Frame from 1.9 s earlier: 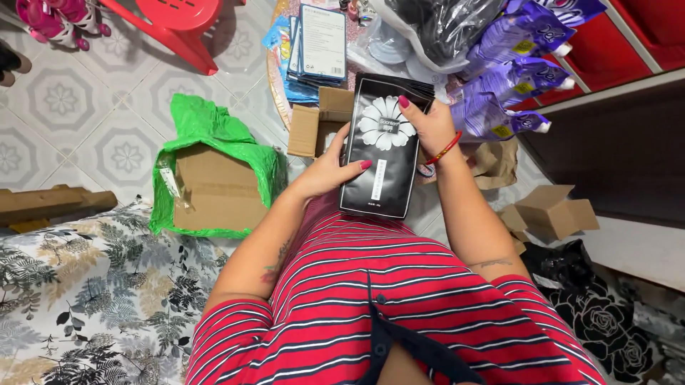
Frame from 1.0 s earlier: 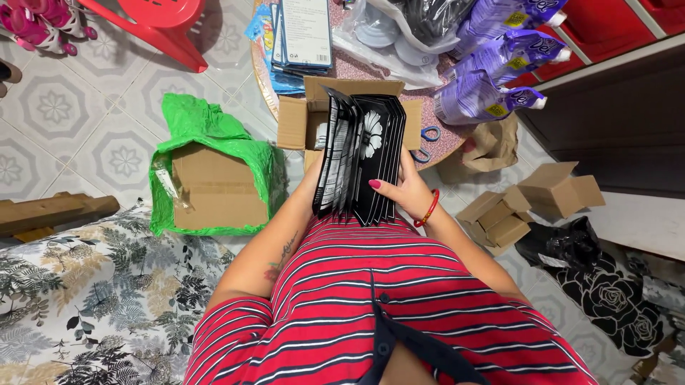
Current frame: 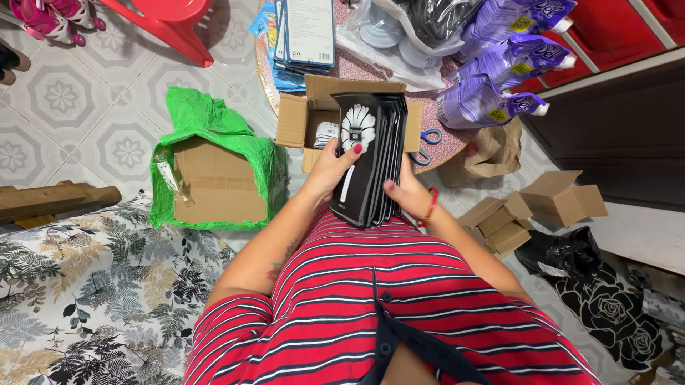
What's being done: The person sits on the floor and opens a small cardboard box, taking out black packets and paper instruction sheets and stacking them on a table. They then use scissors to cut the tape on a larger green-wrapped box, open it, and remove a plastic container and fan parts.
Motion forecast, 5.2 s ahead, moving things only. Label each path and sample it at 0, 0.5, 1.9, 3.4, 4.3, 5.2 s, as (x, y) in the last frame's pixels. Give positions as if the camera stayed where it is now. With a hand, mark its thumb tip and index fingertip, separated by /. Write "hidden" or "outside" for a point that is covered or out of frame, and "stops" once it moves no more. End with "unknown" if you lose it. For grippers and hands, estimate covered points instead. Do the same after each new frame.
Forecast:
stack of black flower-print packets: (370, 158) (433, 110) (478, 170) (376, 162) (435, 159) (431, 145)
small open cardboard box: (319, 120) (319, 120) (355, 148) (232, 180) stops
left hand: (357, 146)/(357, 141) (359, 102)/(356, 89) (316, 135)/(283, 101) (293, 171)/(299, 162) (354, 114)/(346, 111) (353, 104)/(345, 102)
right hand: (384, 179)/(392, 140) (440, 130)/(444, 92) (498, 179)/(491, 152) (391, 164)/(382, 151) (448, 159)/(440, 148) (444, 144)/(436, 135)

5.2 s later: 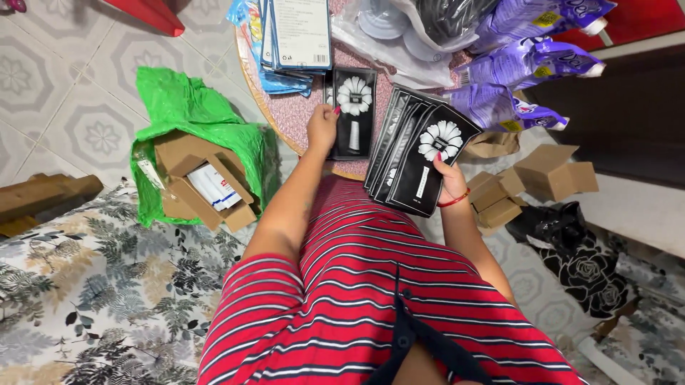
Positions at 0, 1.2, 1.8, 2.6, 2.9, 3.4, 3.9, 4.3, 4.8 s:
stack of black flower-print packets: (423, 152) (407, 147) (409, 146) (422, 155) (415, 153) (436, 151) (416, 147) (418, 139) (420, 148)
left hand: (339, 104)/(331, 101) (371, 126)/(380, 131) (374, 130)/(380, 134) (379, 138)/(385, 134) (379, 148)/(377, 144) (340, 109)/(338, 107) (378, 142)/(384, 138) (367, 125)/(357, 127) (357, 120)/(356, 104)
right hand: (436, 153)/(429, 140) (430, 145)/(421, 132) (428, 140)/(420, 128) (442, 153)/(438, 138) (430, 153)/(424, 138) (447, 151)/(443, 134) (432, 151)/(425, 137) (431, 143)/(425, 127) (433, 153)/(425, 137)

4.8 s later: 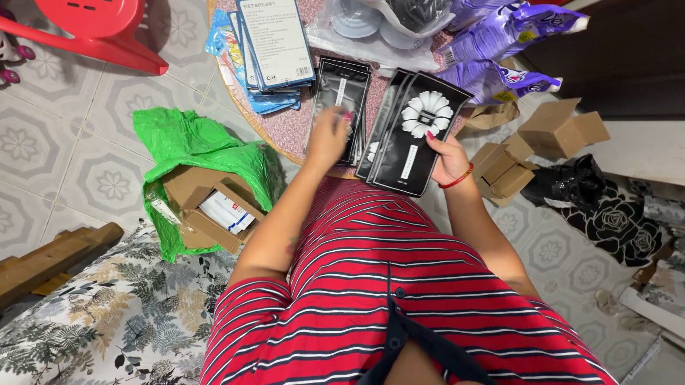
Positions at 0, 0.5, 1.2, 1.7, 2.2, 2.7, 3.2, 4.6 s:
stack of black flower-print packets: (415, 133) (414, 128) (434, 135) (451, 148) (457, 143) (441, 142) (362, 125) (334, 105)
blue-handled scissors: hidden hidden hidden (407, 120) (407, 120) (407, 120) (407, 120) (410, 172)
black flower-print packet: hidden (382, 125) (390, 127) (321, 108) (332, 111) (334, 113) (334, 113) hidden
flat blue-and-white box: (276, 42) (276, 42) (276, 42) (276, 42) (276, 42) (301, 46) (294, 39) (316, 25)
left hand: (348, 118)/(343, 103) (342, 115)/(339, 116) (373, 137)/(367, 124) (330, 131)/(337, 145) (305, 114)/(300, 100) (327, 100)/(334, 78) (308, 85)/(316, 64) (272, 194)/(279, 200)
right hand: (429, 135)/(418, 121) (429, 131)/(420, 116) (445, 137)/(440, 125) (455, 136)/(436, 118) (449, 123)/(400, 124) (436, 121)/(382, 118) (378, 116)/(377, 111) (414, 137)/(407, 124)

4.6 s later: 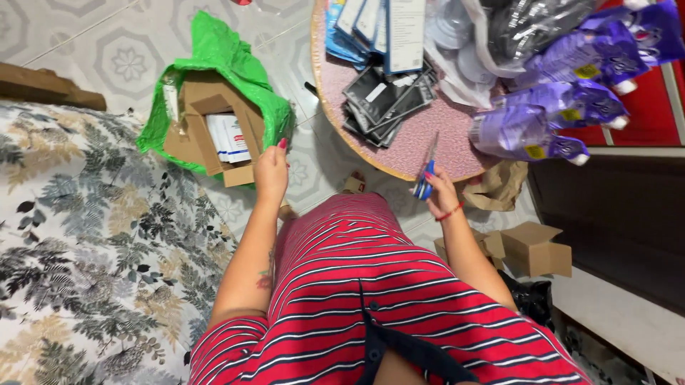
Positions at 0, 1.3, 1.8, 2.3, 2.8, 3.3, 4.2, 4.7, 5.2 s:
blue-handled scissors: (427, 173) (324, 101) stops
stack of white sachets: (228, 138) (245, 137) (255, 147) (225, 137) (272, 184) (360, 200) (449, 189) (460, 196) (456, 202)
single white sachet: hidden hidden hidden hidden hidden hidden (458, 191) (427, 143) (414, 126)
left hand: (280, 148)/(282, 158) (249, 132)/(231, 124) (244, 134)/(244, 135) (217, 149)/(212, 142) (251, 160)/(273, 149) (359, 154)/(365, 147) (422, 174)/(415, 171) (395, 141)/(393, 139) (410, 153)/(421, 161)
right hand: (427, 171)/(425, 161) (290, 169)/(284, 152) (300, 176)/(298, 166) (284, 178)/(288, 158) (291, 200)/(283, 176) (382, 212)/(362, 195) (460, 199)/(459, 182) (464, 209)/(466, 190) (464, 218)/(466, 198)

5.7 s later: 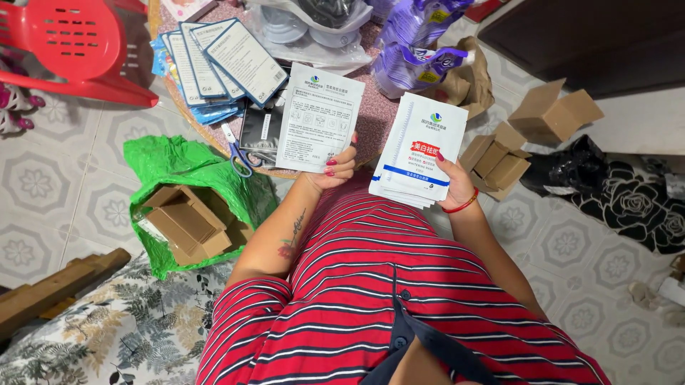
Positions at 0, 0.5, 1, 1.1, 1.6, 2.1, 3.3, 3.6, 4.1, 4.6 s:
stack of white sachets: (421, 150) (422, 160) (403, 148) (415, 149) (416, 158) (412, 147) (415, 154) (404, 149) (408, 148) (393, 144)
single white sachet: (319, 120) (342, 120) (338, 111) (338, 111) hidden hidden hidden hidden hidden hidden
left hand: (335, 130)/(351, 140) (325, 131)/(315, 115) (377, 141)/(361, 134) (357, 131)/(346, 123) (326, 114)/(317, 103) (337, 116)/(328, 111) (318, 103)/(313, 93) (377, 137)/(362, 135) (311, 103)/(299, 86) (368, 136)/(351, 136)
right hand: (439, 158)/(425, 142) (446, 173)/(424, 157) (422, 154)/(419, 133) (422, 154)/(418, 132) (439, 169)/(425, 147) (424, 151)/(423, 134) (439, 158)/(427, 142) (414, 158)/(423, 137) (434, 149)/(421, 134) (411, 144)/(412, 125)

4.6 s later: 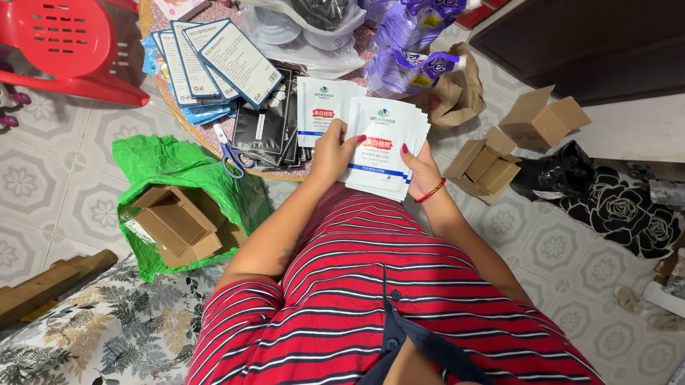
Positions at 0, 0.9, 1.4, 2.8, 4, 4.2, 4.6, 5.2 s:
small open cardboard box: (177, 224) (177, 224) (177, 224) (177, 224) (177, 224) (177, 224) (177, 224) (172, 208)
stack of white sachets: (385, 148) (391, 147) (404, 152) (394, 143) (325, 100) stops
left hand: (361, 139)/(344, 139) (375, 141)/(354, 140) (306, 95)/(294, 85) (361, 138)/(350, 136) (308, 98)/(300, 85) (302, 99)/(294, 88) (260, 182)/(262, 189) (207, 303)/(206, 299)
right hand: (403, 148)/(405, 129) (408, 148)/(412, 130) (427, 148)/(424, 131) (412, 139)/(410, 127) (417, 149)/(408, 139) (412, 136)/(402, 127) (336, 118)/(329, 121) (212, 205)/(225, 187)

